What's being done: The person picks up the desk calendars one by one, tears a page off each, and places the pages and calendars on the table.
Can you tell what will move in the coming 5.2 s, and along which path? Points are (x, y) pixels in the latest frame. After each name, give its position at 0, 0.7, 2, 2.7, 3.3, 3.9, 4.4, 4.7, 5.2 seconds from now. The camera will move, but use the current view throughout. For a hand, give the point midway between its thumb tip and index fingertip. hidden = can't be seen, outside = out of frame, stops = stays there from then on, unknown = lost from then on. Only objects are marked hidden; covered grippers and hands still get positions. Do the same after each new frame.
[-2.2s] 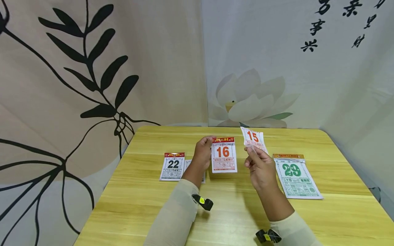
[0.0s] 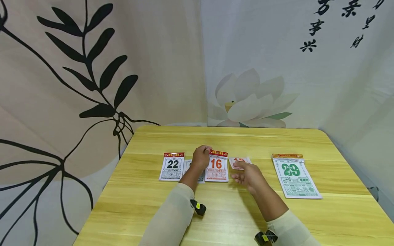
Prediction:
left hand: (207, 149) (205, 150) (208, 150) (224, 151) (236, 154) (248, 159) (263, 165) (268, 166) (272, 166)
right hand: (231, 163) (228, 167) (230, 166) (245, 162) (264, 157) (280, 158) (289, 160) (289, 163) (292, 165)

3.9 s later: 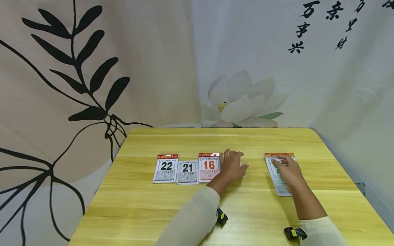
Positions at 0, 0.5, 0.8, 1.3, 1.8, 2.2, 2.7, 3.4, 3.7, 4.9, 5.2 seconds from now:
large calendar with green numerals: (283, 174) (283, 174) (283, 174) (283, 174) (283, 174) (285, 175) (284, 174) (278, 171) (273, 169) (255, 164) (249, 162)
calendar page with green 29: (283, 176) (283, 176) (283, 176) (283, 176) (283, 176) (285, 176) (284, 176) (278, 172) (273, 170) (255, 165) (249, 163)
left hand: (241, 159) (256, 164) (261, 165) (265, 165) (269, 162) (269, 160) (269, 155) (257, 147) (249, 146) (233, 141) (226, 139)
right hand: (272, 156) (280, 159) (281, 161) (284, 163) (286, 164) (289, 162) (290, 160) (288, 156) (283, 153) (260, 153) (254, 156)

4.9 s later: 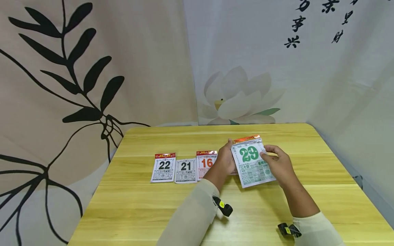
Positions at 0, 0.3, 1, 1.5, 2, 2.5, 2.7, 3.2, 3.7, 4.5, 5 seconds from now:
large calendar with green numerals: (252, 161) (247, 159) (237, 154) (234, 150) stops
calendar page with green 29: (253, 163) (247, 161) (237, 155) (234, 152) stops
left hand: (230, 138) (223, 136) (214, 132) (209, 131) (207, 131) (210, 131) (210, 132) (209, 132) (209, 132) (210, 131) (212, 131)
right hand: (258, 149) (252, 153) (246, 160) (243, 161) (242, 159) (243, 161) (243, 162) (243, 159) (243, 154) (230, 168) (226, 167)

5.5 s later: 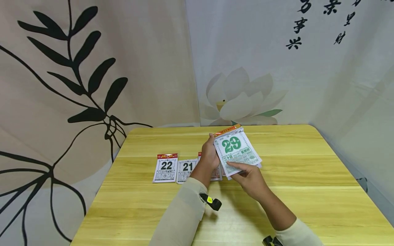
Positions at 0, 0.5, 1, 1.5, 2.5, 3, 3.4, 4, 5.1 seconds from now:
large calendar with green numerals: (235, 152) (235, 152) (234, 154) (234, 155) (235, 158) (236, 160) (235, 159) (232, 160) (231, 160)
calendar page with green 29: (236, 153) (237, 152) (237, 151) (236, 149) (245, 147) (250, 145) (251, 146) (253, 147) (256, 145)
right hand: (225, 169) (225, 169) (227, 165) (231, 159) (241, 155) (246, 154) (248, 154) (253, 153) (268, 149)

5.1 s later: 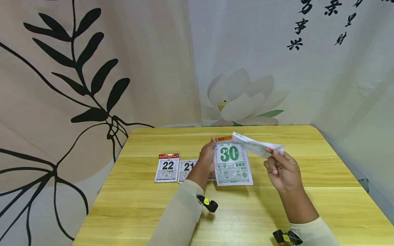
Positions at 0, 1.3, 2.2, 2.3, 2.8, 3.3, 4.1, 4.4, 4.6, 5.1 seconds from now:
large calendar with green numerals: (232, 161) (229, 161) (229, 161) (229, 161) (225, 162) (233, 164) (254, 166) (257, 167) (259, 166) (260, 166)
calendar page with green 29: (257, 146) (259, 146) (259, 144) (259, 144) (278, 136) (278, 138) (295, 146) (296, 146) (295, 150) (287, 157)
left hand: (214, 139) (213, 139) (213, 138) (212, 138) (208, 140) (214, 139) (235, 142) (240, 143) (244, 145) (246, 147)
right hand: (269, 150) (272, 147) (270, 147) (270, 147) (288, 144) (291, 147) (288, 152) (287, 154) (287, 158) (285, 163)

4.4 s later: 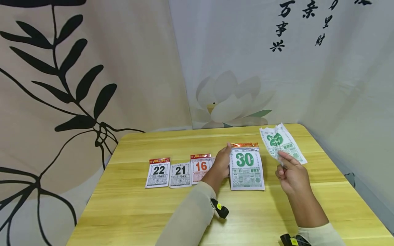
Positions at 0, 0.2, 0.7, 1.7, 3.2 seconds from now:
calendar page with green 29: (282, 145) (281, 149) (274, 155) (275, 163) (277, 164)
right hand: (274, 153) (274, 157) (272, 162) (271, 165) (283, 170)

